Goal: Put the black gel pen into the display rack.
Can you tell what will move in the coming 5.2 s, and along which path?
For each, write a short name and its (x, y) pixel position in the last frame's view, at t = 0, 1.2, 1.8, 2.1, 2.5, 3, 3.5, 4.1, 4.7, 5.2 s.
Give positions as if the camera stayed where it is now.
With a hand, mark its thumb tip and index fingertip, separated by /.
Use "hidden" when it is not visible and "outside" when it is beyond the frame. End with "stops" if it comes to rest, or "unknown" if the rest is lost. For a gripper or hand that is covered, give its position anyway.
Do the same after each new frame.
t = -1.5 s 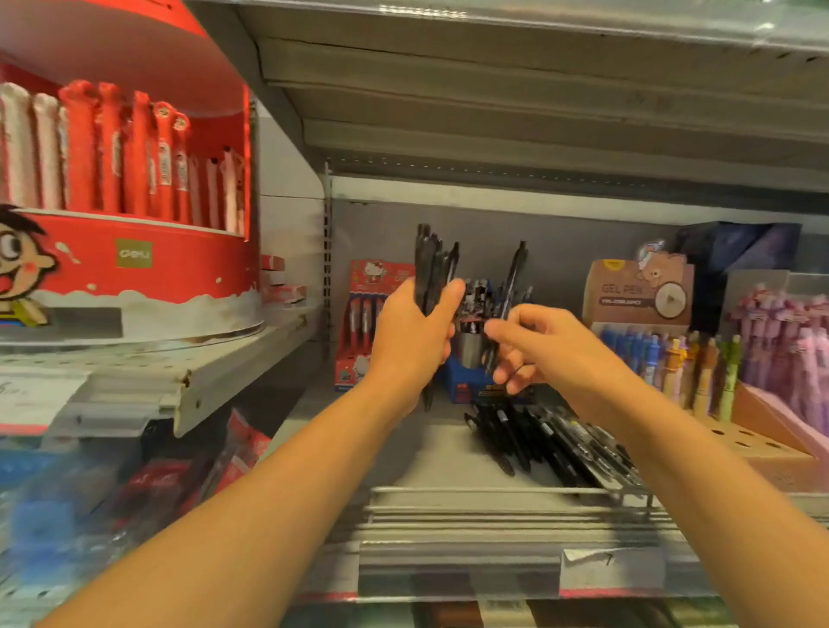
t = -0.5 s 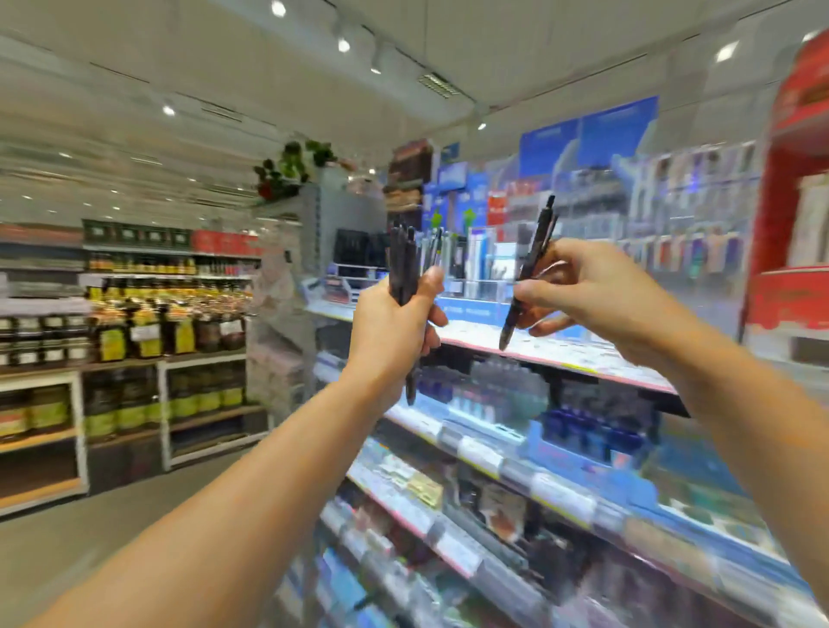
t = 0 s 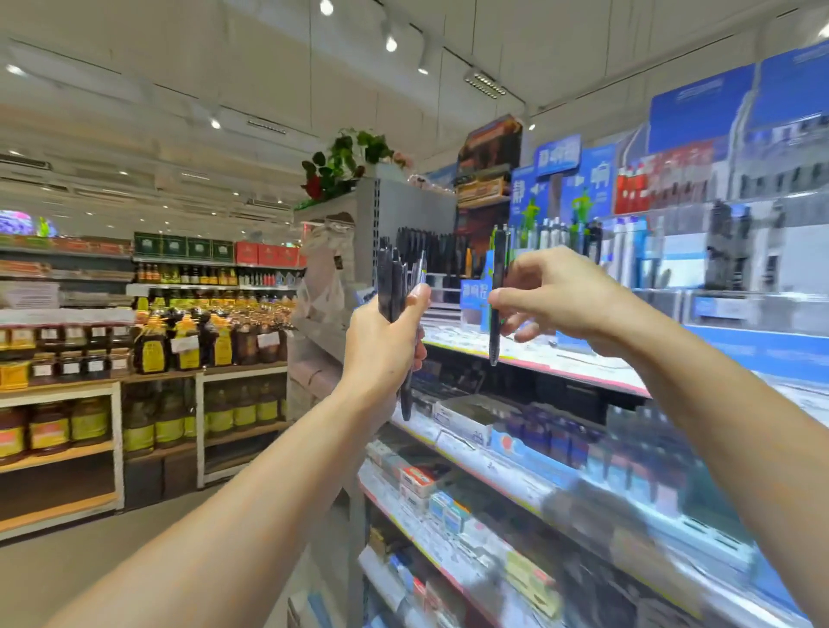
bunch of black gel pens: (396, 300) (387, 231) (412, 234) stops
black gel pen: (496, 295) (440, 235) (459, 251) (461, 256) (466, 265) hidden hidden hidden hidden hidden
black gel pen: hidden hidden hidden hidden hidden hidden (420, 250) (457, 232) (463, 258) (467, 272)
left hand: (417, 285)/(420, 312) (393, 219)/(403, 227) (415, 225)/(426, 235) (413, 229)/(424, 237) (414, 230)/(424, 239) (414, 231)/(425, 240) (417, 225)/(426, 228) (411, 226)/(418, 229) (415, 228)/(423, 237) (415, 227)/(422, 235)
right hand: (487, 296)/(502, 304) (439, 236)/(442, 237) (459, 248)/(463, 249) (463, 252)/(464, 253) (467, 263)/(471, 262) (466, 263)/(474, 263) (418, 232)/(420, 244) (455, 220)/(457, 224) (461, 249)/(467, 252) (468, 255)/(470, 242)

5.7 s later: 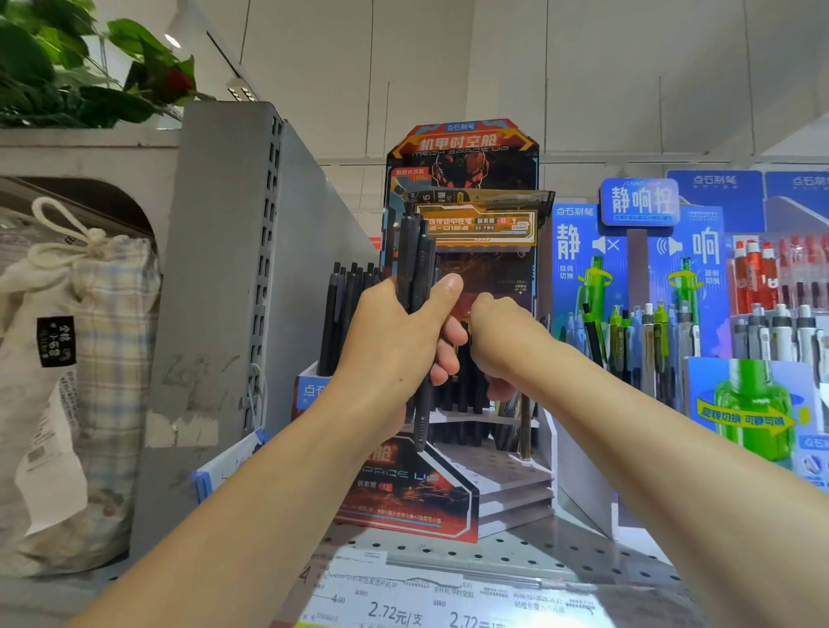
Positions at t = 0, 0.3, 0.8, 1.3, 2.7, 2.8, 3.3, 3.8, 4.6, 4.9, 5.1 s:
bunch of black gel pens: (414, 298) (411, 293) (417, 285) (389, 283) (395, 288) (396, 289) (408, 293) (402, 300) stops
black gel pen: hidden hidden (444, 335) (455, 283) (445, 350) (446, 354) hidden hidden hidden hidden hidden
black gel pen: hidden hidden hidden hidden hidden hidden (435, 287) (491, 290) (469, 344) (466, 350) (461, 353)
left hand: (453, 271)/(455, 296) (447, 264)/(449, 281) (458, 242)/(471, 269) (421, 255)/(426, 279) (412, 273)/(432, 282) (411, 279)/(435, 291) (435, 276)/(440, 278) (424, 285)/(440, 300) (426, 273)/(451, 285) stops
right hand: (489, 348)/(482, 316) (458, 308)/(462, 314) (446, 278)/(446, 297) (480, 236)/(474, 245) (434, 337)/(461, 369) (437, 338)/(464, 372) (443, 272)/(429, 304) (493, 248)/(499, 259) (458, 313)/(481, 320) (455, 319)/(477, 335) (457, 316)/(475, 339)

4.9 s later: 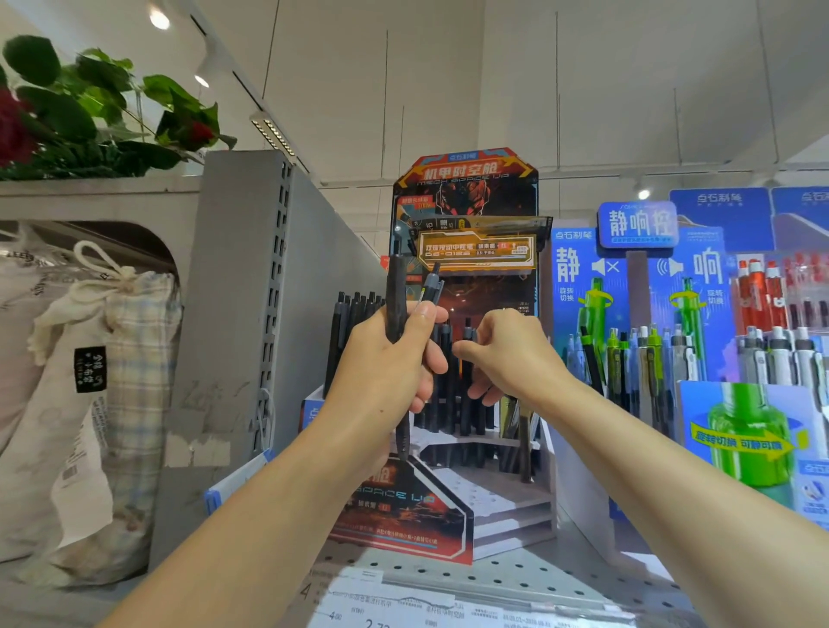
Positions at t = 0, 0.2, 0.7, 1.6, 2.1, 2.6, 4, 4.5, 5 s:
bunch of black gel pens: (400, 326) (396, 329) (391, 333) (395, 335) (365, 336) (384, 319) (387, 315) (391, 319) (393, 323)
black gel pen: hidden hidden hidden (428, 318) (464, 304) (435, 358) (436, 364) (426, 375) (420, 387)
left hand: (425, 301)/(448, 310) (421, 302)/(444, 313) (417, 304)/(430, 315) (420, 300)/(451, 327) (387, 305)/(404, 321) (405, 284)/(428, 294) (408, 280)/(425, 306) (411, 291)/(431, 310) (417, 303)/(435, 334)
right hand: (456, 343)/(477, 358) (458, 340)/(476, 361) (469, 352)/(479, 370) (428, 297)/(417, 312) (485, 264)/(475, 270) (449, 320)/(450, 310) (441, 324)/(436, 318) (429, 339)/(430, 327) (418, 356)/(422, 336)

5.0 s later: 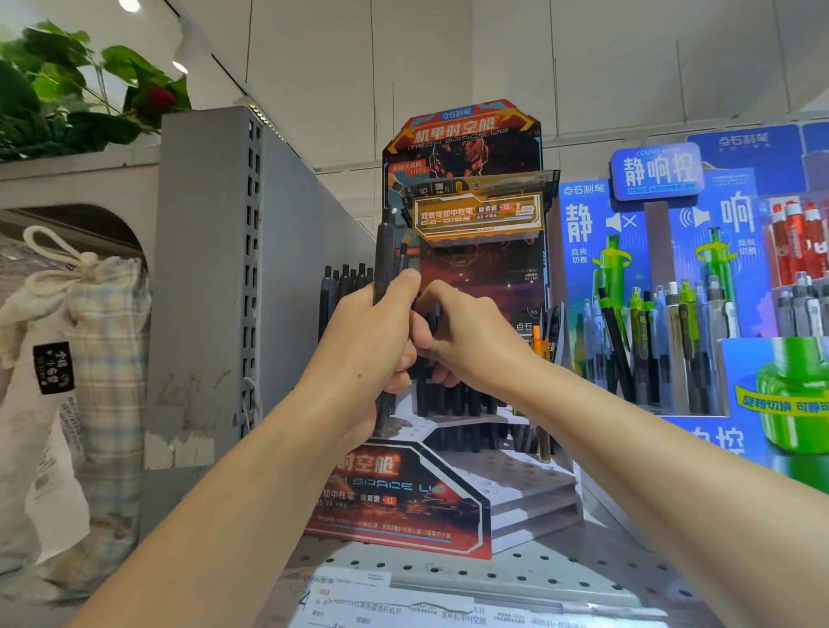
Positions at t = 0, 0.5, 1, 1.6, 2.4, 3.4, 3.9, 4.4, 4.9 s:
bunch of black gel pens: (386, 295) (393, 294) (406, 298) hidden hidden hidden hidden hidden hidden
black gel pen: hidden hidden (427, 278) (481, 262) (445, 339) (430, 350) (436, 360) hidden hidden
black gel pen: hidden hidden hidden (407, 315) (392, 304) (403, 305) (407, 306) (424, 307) (473, 308)
left hand: (412, 271)/(435, 305) (418, 270)/(433, 295) (435, 271)/(459, 314) (437, 297)/(459, 333) (389, 296)/(415, 299) (399, 294)/(424, 300) (402, 289)/(433, 293) (420, 307)/(425, 300) (453, 400)/(457, 392)
right hand: (419, 333)/(422, 312) (421, 332)/(423, 310) (435, 247)/(425, 277) (532, 189)/(508, 212) (444, 285)/(438, 298) (429, 322)/(434, 314) (433, 325)/(437, 308) (450, 259)/(442, 288) (481, 254)/(480, 272)

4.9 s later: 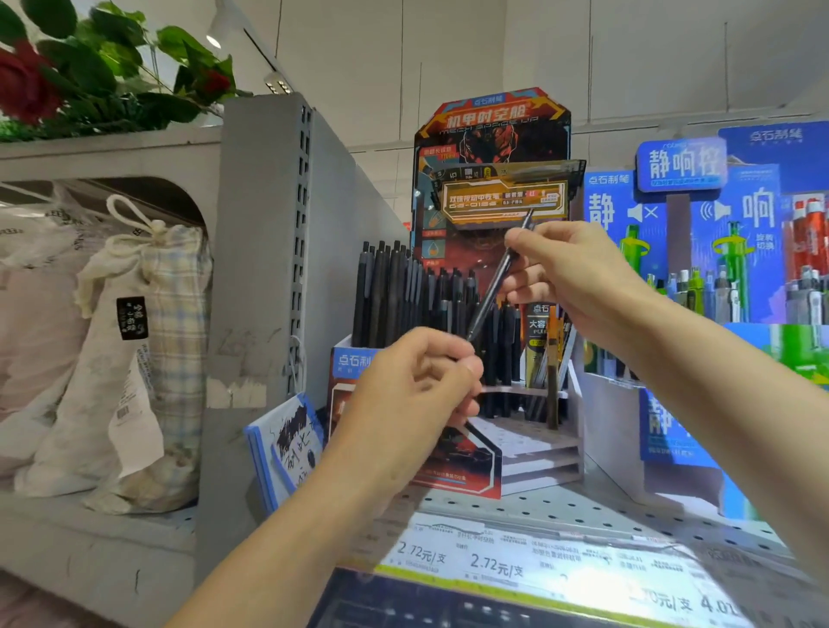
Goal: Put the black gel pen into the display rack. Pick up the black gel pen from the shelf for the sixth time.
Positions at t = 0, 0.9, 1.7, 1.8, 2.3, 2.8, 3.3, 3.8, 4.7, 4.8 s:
black gel pen: (496, 285) (485, 321) (485, 341) (483, 340) (492, 354) hidden hidden hidden hidden hidden
left hand: (476, 361)/(479, 355) (517, 496)/(526, 494) (516, 490)/(525, 490) (516, 491)/(525, 491) (517, 471)/(527, 488) outside unknown
right hand: (507, 236)/(504, 252) (481, 280)/(492, 273) (472, 313)/(478, 289) (471, 315)/(478, 289) (485, 320)/(496, 290) outside unknown

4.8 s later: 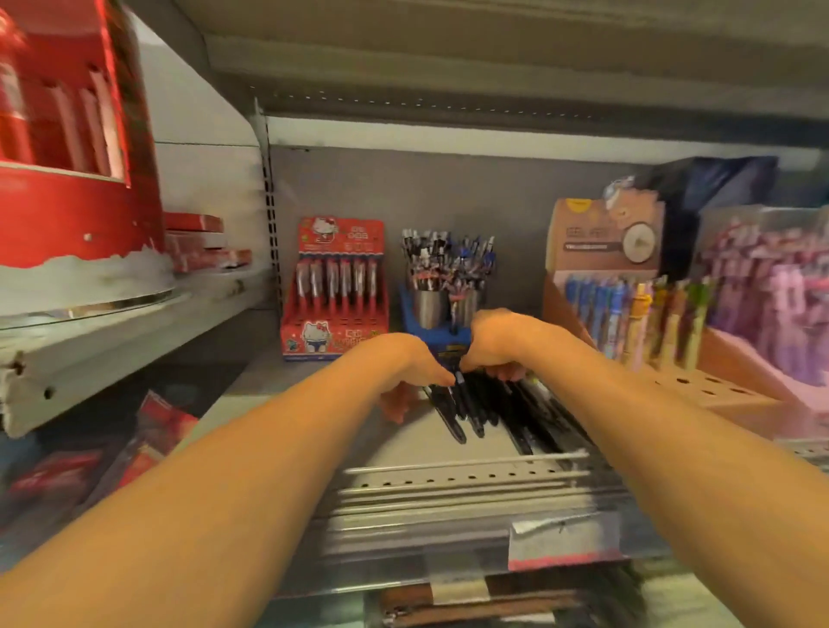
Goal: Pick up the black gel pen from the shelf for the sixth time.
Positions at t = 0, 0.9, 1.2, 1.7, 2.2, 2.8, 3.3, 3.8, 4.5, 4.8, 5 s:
bunch of black gel pens: (446, 412) (405, 412) (407, 406) (400, 402) (423, 349) (418, 315) (413, 302) (379, 280) (408, 333) (407, 324) (407, 323)
black gel pen: (470, 407) (470, 407) (470, 407) (470, 407) (454, 374) (479, 356) (444, 344) hidden hidden hidden hidden
black gel pen: hidden hidden hidden (430, 389) (430, 389) (430, 389) (430, 389) (430, 389) (442, 361) (447, 343) (430, 334)
left hand: (453, 378)/(412, 389) (440, 390)/(415, 391) (437, 389)/(420, 385) (436, 377)/(425, 377) (424, 358)/(413, 370) (439, 307)/(415, 319) (443, 268)/(439, 286) (384, 250)/(366, 266) (429, 301)/(400, 302) (441, 282)/(397, 292) (451, 283)/(431, 295)
right hand: (464, 364)/(484, 363) (442, 382)/(479, 372) (452, 380)/(476, 372) (447, 380)/(472, 380) (449, 379)/(465, 374) (450, 328)/(464, 344) (419, 307)/(421, 298) (440, 344)/(458, 360) (464, 376)/(472, 383) (449, 318)/(457, 322) (432, 302)/(432, 305)

